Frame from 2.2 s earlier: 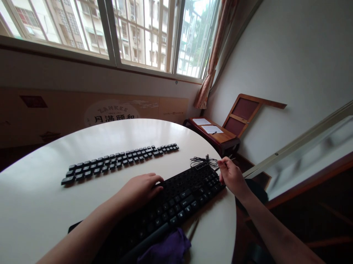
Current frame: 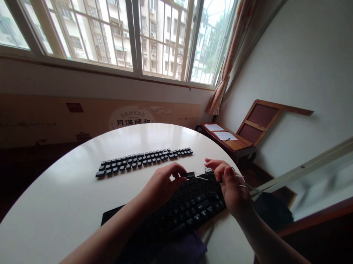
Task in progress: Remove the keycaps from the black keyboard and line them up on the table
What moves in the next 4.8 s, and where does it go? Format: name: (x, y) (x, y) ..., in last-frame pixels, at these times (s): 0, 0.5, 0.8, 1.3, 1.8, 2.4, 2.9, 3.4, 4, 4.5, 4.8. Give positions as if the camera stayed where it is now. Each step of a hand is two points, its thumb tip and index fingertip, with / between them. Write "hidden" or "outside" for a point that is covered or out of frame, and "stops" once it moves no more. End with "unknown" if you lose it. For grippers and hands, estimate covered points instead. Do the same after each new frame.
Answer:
wire keycap puller: (220, 176) (212, 176) (216, 178) (204, 176) hidden hidden (217, 145) (132, 217) (115, 239) (123, 233) (128, 221)
long black keycap: (190, 176) (188, 174) (186, 173) (185, 177) (195, 152) (194, 153) (197, 156) stops
wide black keycap: hidden hidden hidden hidden hidden hidden hidden hidden outside (103, 254) (93, 236)
left hand: (183, 180)/(184, 178) (183, 176)/(183, 177) (182, 174)/(182, 174) (182, 178)/(184, 172) (178, 190)/(178, 182) (178, 190)/(177, 186) (174, 182)/(171, 185) (111, 209)/(107, 218) outside/(108, 254) (100, 263)/(109, 248) (90, 241)/(96, 228)
right hand: (230, 168)/(218, 183) (225, 164)/(218, 178) (225, 164)/(218, 177) (190, 182)/(189, 180) (197, 154)/(197, 151) (196, 154)/(197, 151) (218, 129)/(210, 146) (116, 227)/(124, 226) (99, 261)/(108, 256) (106, 249)/(114, 246) (117, 228)/(123, 228)

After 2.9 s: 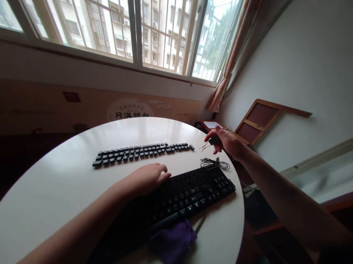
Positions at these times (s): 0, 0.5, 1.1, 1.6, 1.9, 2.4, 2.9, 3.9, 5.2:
wire keycap puller: (213, 141) (126, 203) (108, 223) (116, 218) (122, 208) (149, 193) (149, 196) (130, 218) (162, 181)
wide black keycap: hidden hidden (91, 247) (97, 237) (88, 219) (90, 180) (92, 176) hidden (87, 179)
left hand: (169, 175)/(166, 177) (106, 196)/(102, 205) (85, 256)/(102, 238) (94, 245)/(103, 232) (85, 224)/(91, 214) (89, 183)/(92, 180) (91, 179)/(92, 177) (111, 182)/(111, 184) (137, 193)/(143, 188)
right hand: (215, 125)/(206, 141) (110, 211)/(118, 212) (93, 243)/(102, 239) (100, 231)/(108, 230) (111, 213)/(117, 214) (135, 201)/(142, 202) (135, 208)/(142, 209) (115, 231)/(123, 230) (151, 189)/(156, 189)

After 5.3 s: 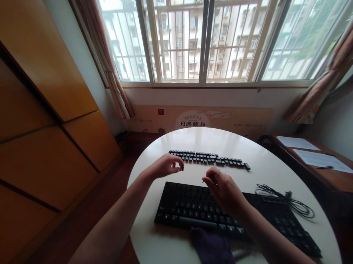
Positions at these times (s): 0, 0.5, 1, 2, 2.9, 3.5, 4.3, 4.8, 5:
wire keycap puller: (213, 177) (203, 190) (202, 193) (187, 195) (209, 179) (215, 175) (216, 179) (210, 179) (198, 191)
small black keycap: (181, 169) (173, 164) stops
small black keycap: hidden hidden hidden hidden (198, 182) (185, 172) (173, 161) stops
left hand: (181, 171)/(184, 171) (171, 164)/(174, 164) (171, 161)/(173, 161) (194, 180)/(194, 181) (197, 183)/(197, 181) (186, 175)/(186, 172) (175, 163)/(177, 161) (180, 161)/(181, 160) (193, 174)/(193, 176)
right hand: (203, 179)/(206, 182) (193, 193)/(199, 195) (192, 196)/(198, 196) (178, 199)/(182, 201) (201, 179)/(204, 183) (205, 175)/(209, 179) (206, 178)/(210, 181) (203, 179)/(205, 184) (189, 191)/(192, 196)

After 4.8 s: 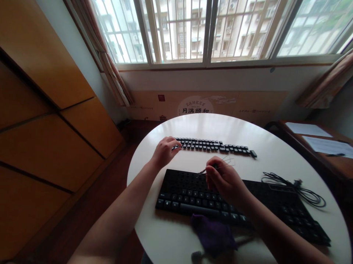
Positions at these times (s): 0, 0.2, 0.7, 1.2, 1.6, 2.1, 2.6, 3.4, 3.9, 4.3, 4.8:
wire keycap puller: (213, 168) (199, 179) (192, 187) (195, 187) (212, 169) (214, 166) (216, 165) (211, 171) (206, 175) (202, 179) (196, 192)
small black keycap: hidden hidden hidden hidden (199, 173) (204, 167) (183, 150) (178, 148) stops
left hand: (180, 148)/(182, 148) (194, 162)/(193, 164) (198, 170)/(191, 173) (198, 170)/(190, 172) (197, 166)/(199, 166) (206, 172)/(206, 168) (182, 152)/(185, 150) (178, 151)/(180, 149) (185, 142)/(183, 145) (203, 170)/(196, 172) (203, 170)/(196, 172)
right hand: (205, 168)/(206, 173) (189, 180)/(193, 184) (183, 191)/(187, 192) (187, 189)/(190, 192) (203, 168)/(205, 172) (206, 167)/(208, 170) (207, 164)/(210, 168) (202, 170)/(206, 175) (197, 176)/(200, 181) (193, 180)/(197, 186) (187, 195)/(193, 197)

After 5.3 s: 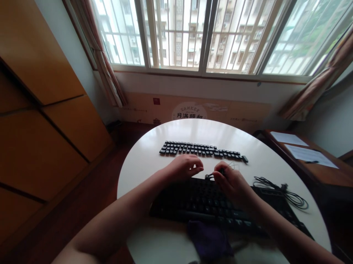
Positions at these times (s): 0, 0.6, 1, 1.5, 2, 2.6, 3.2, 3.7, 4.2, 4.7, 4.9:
wire keycap puller: (221, 172) (217, 182) (228, 180) (228, 183) (227, 183) (211, 184) (204, 196) (223, 178) (223, 179) (227, 178) (224, 181)
small black keycap: (207, 177) (207, 180) (185, 159) (180, 156) (178, 151) stops
small black keycap: hidden hidden hidden hidden hidden hidden hidden (210, 179) (211, 177) (188, 159) (187, 159)
left hand: (203, 171)/(202, 172) (204, 185)/(203, 181) (184, 162)/(186, 160) (179, 156)/(181, 156) (177, 153)/(179, 153) (202, 175)/(202, 176) (199, 175)/(201, 177) (208, 176)/(208, 177) (208, 182)/(209, 179) (186, 160)/(190, 158) (184, 161)/(186, 159)
right hand: (212, 173)/(215, 177) (209, 185)/(213, 189) (219, 181)/(222, 185) (218, 183)/(222, 187) (218, 185)/(222, 189) (200, 187)/(203, 192) (195, 201)/(199, 203) (215, 178)/(215, 181) (214, 181)/(216, 183) (218, 177)/(219, 181) (215, 182)/(218, 187)

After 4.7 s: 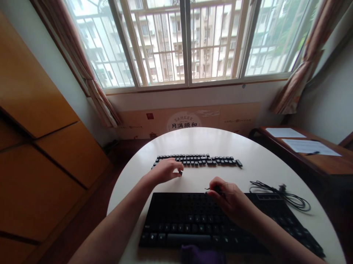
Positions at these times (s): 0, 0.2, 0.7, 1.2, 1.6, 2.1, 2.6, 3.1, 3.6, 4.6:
wire keycap puller: (217, 190) (215, 194) (215, 196) (209, 199) (205, 203) (213, 195) (216, 191) (219, 186) (219, 189) (209, 212)
small black keycap: (180, 173) (179, 173) (175, 167) stops
small black keycap: hidden hidden hidden hidden hidden (194, 203) (203, 193) (186, 172) (181, 167) (179, 167)
left hand: (179, 174)/(182, 172) (177, 175)/(179, 174) (174, 169)/(175, 168) (193, 174)/(187, 177) (202, 190)/(193, 192) (202, 189)/(193, 192) (203, 197)/(204, 192) (184, 175)/(187, 173) (179, 167)/(181, 167) (200, 189)/(196, 193)
right hand: (207, 191)/(211, 194) (205, 197)/(210, 202) (206, 201)/(211, 205) (200, 201)/(204, 206) (194, 210)/(200, 213) (204, 196)/(207, 202) (207, 191)/(209, 195) (209, 187)/(213, 191) (209, 190)/(213, 194) (199, 219)/(205, 219)

